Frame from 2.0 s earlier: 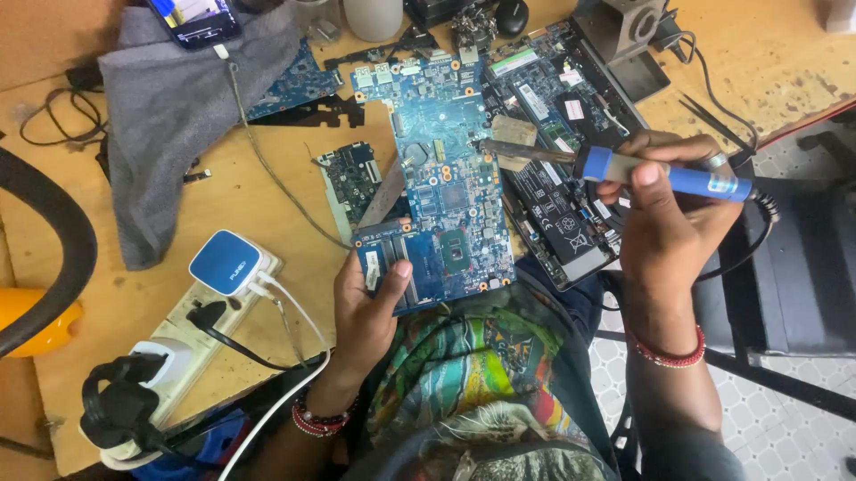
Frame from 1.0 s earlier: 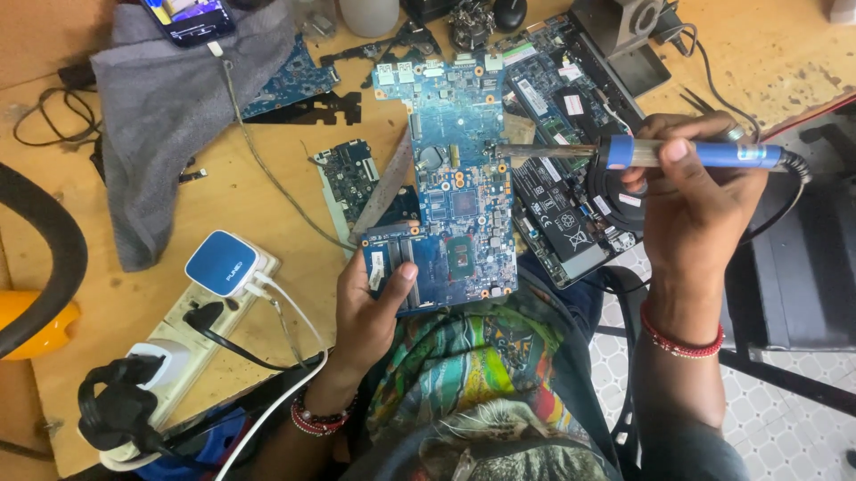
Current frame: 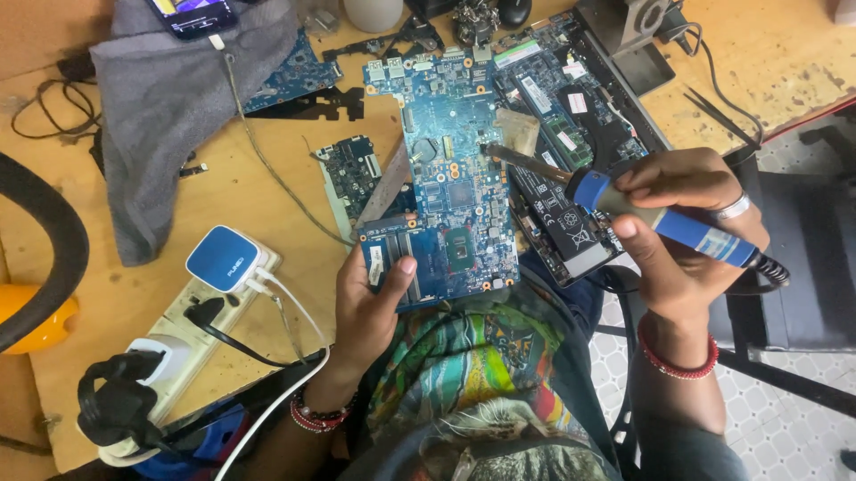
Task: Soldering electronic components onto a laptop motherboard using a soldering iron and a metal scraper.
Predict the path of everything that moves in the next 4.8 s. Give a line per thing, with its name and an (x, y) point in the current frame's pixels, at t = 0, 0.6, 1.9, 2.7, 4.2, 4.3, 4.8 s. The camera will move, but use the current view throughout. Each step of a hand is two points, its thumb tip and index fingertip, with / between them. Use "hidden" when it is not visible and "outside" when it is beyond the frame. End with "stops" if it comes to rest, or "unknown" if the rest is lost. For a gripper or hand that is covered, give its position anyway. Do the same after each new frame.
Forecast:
blue laptop motherboard: (451, 178) (443, 173) (443, 183) (432, 180) (420, 179) stops
blue soldering iron: (613, 200) (601, 195) (618, 203) (602, 208) (565, 230) stops
left hand: (407, 262)/(407, 239) (403, 258)/(402, 232) (416, 286)/(409, 223) (425, 278)/(399, 211) (428, 274)/(402, 216) (428, 274)/(402, 217) (433, 275)/(403, 223)
right hand: (616, 218)/(643, 203) (601, 212)/(626, 204) (633, 216)/(641, 201) (625, 216)/(629, 203) (589, 222)/(594, 241) stops

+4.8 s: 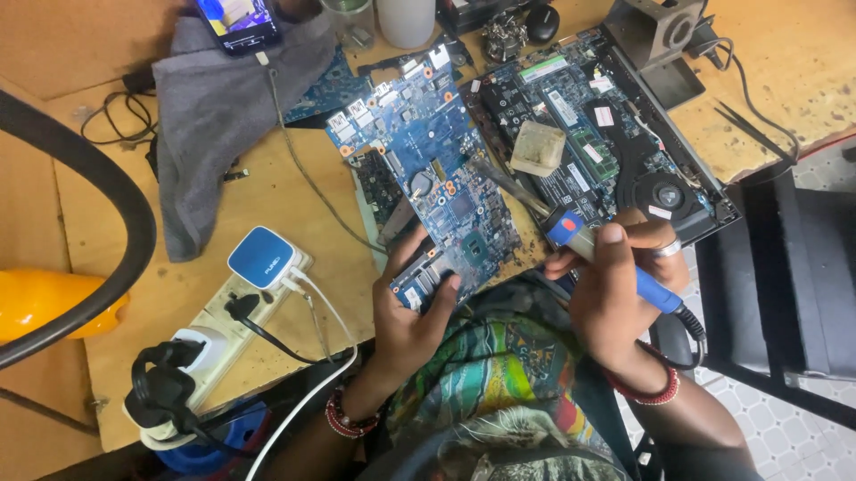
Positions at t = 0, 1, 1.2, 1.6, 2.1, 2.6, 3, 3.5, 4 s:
blue soldering iron: (582, 242) (580, 242) (581, 242) (587, 246) (590, 246) (590, 241) (591, 242) (593, 247) (629, 215)
right hand: (613, 233)/(615, 251) (609, 235)/(612, 258) (609, 237)/(616, 256) (619, 240)/(619, 265) (622, 237)/(623, 266) (616, 231)/(621, 252) (615, 235)/(619, 248) (619, 241)/(622, 253) (665, 228)/(682, 212)

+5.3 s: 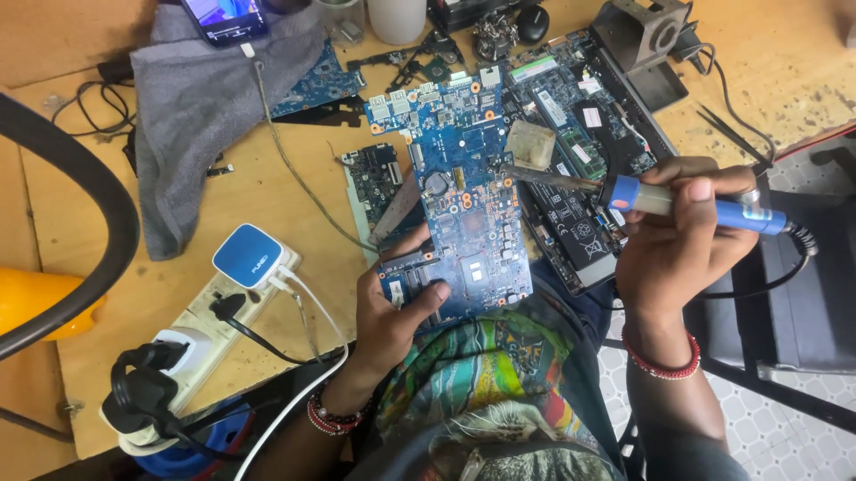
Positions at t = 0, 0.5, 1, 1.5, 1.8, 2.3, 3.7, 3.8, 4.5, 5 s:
blue laptop motherboard: (463, 204) (467, 207) (468, 207) (471, 205) (472, 209) (471, 210) (472, 206) (476, 208) (482, 214) (480, 218)
blue soldering iron: (645, 198) (657, 192) (660, 191) (661, 194) (661, 198) (660, 206) (662, 218) (669, 211) stops
left hand: (442, 283)/(426, 229) (444, 289)/(430, 232) (443, 289)/(432, 230) (444, 289)/(434, 230) (444, 288)/(433, 231) (443, 291)/(434, 232) (448, 289)/(438, 233) (450, 289)/(441, 233) (454, 293)/(447, 236) (450, 298)/(447, 241)
right hand: (703, 180)/(692, 198) (706, 176)/(709, 196) (702, 178)/(708, 196) (702, 184)/(704, 206) (702, 186)/(705, 208) (705, 196)/(705, 217) (710, 205)/(711, 213) (712, 199)/(715, 208) (719, 188)/(722, 199) (712, 192)/(713, 201)

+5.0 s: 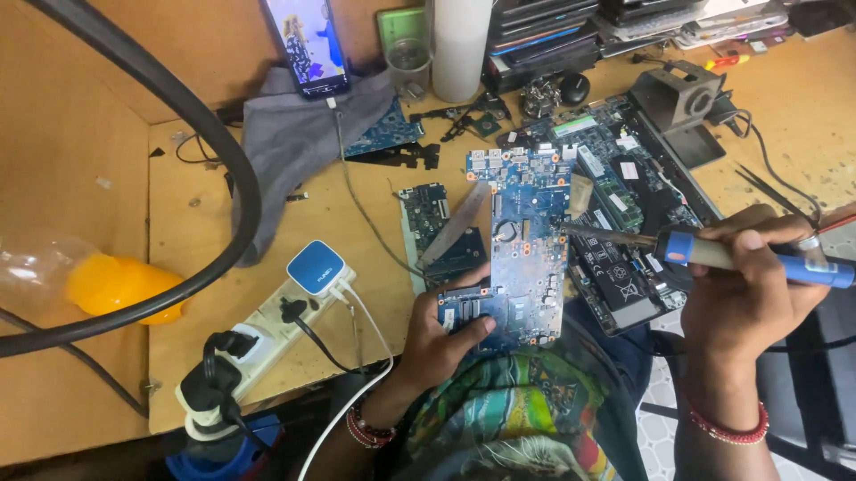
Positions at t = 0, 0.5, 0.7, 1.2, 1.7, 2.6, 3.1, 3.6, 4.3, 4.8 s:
blue laptop motherboard: (523, 250) (524, 249) (525, 249) (521, 249) (521, 251) (520, 245) (509, 239) (502, 239) stops
blue soldering iron: (701, 251) (702, 251) (701, 250) (696, 250) (697, 253) (686, 262) (677, 272) (697, 292) (689, 296) (687, 288)
left hand: (491, 319)/(491, 268) (491, 318)/(489, 267) (492, 316)/(489, 263) (491, 315)/(487, 263) (490, 316)/(486, 264) (490, 312)/(484, 264) (481, 313)/(473, 259) (474, 316)/(463, 261) stops
right hand: (744, 239)/(746, 248) (743, 242)/(744, 251) (739, 239)/(745, 246) (736, 240)/(744, 248) (738, 243)/(744, 249) (728, 258)/(731, 263) (721, 279)/(715, 281) (717, 314)/(736, 295) (701, 328)/(714, 317) (692, 317)/(718, 306)

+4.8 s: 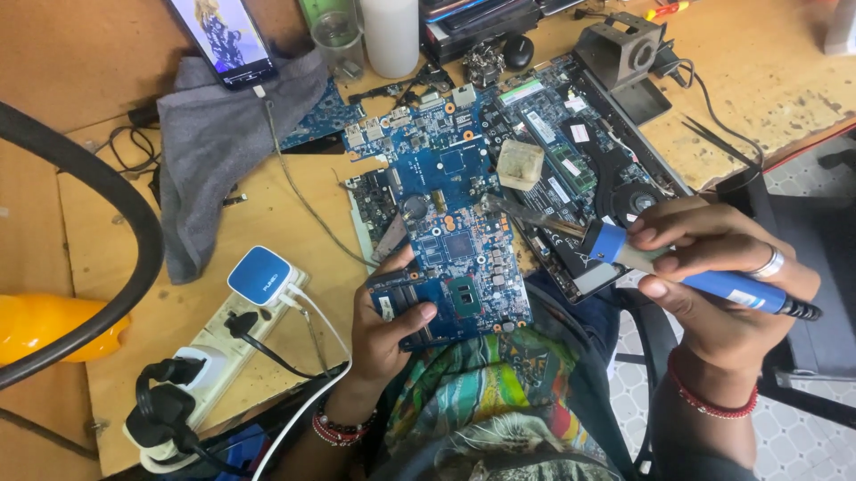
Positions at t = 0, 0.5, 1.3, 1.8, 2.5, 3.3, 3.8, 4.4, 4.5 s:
blue soldering iron: (631, 254) (626, 246) (621, 225) (574, 202) (544, 204) (544, 206) (532, 211) stops
left hand: (427, 307)/(414, 251) (429, 308)/(417, 252) (429, 304)/(414, 251) (427, 295)/(397, 227) (423, 291)/(392, 230) (431, 294)/(403, 234) (438, 288)/(405, 229) (433, 284)/(402, 225) (433, 283)/(402, 224)
right hand: (638, 283)/(662, 268) (622, 272)/(650, 270) (615, 253)/(655, 250) (570, 213)/(599, 212) (537, 218)/(566, 212) (533, 219)/(561, 214) (524, 221)/(543, 220) (521, 222)/(543, 217) (521, 224)/(539, 223)

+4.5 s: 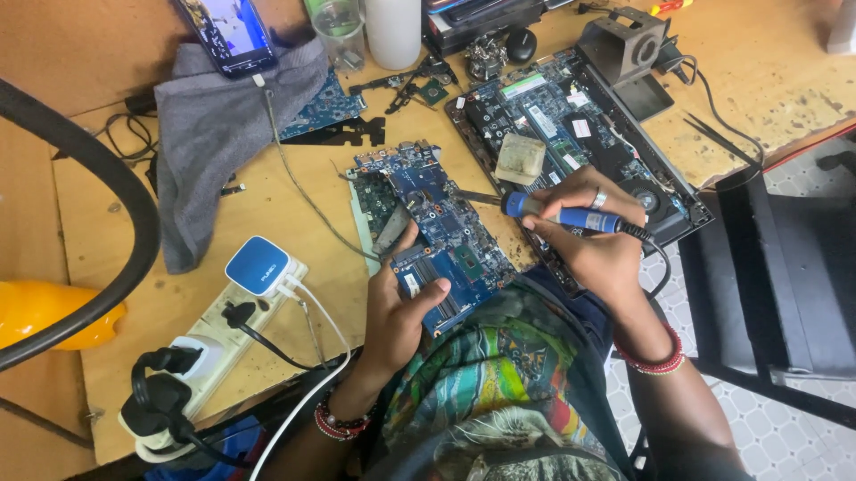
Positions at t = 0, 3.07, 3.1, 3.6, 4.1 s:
blue soldering iron: (531, 206) (487, 253) stops
right hand: (524, 219)/(543, 218) (485, 263)/(485, 275) (485, 263)/(484, 275) (486, 262)/(486, 277) (493, 264)/(496, 271)

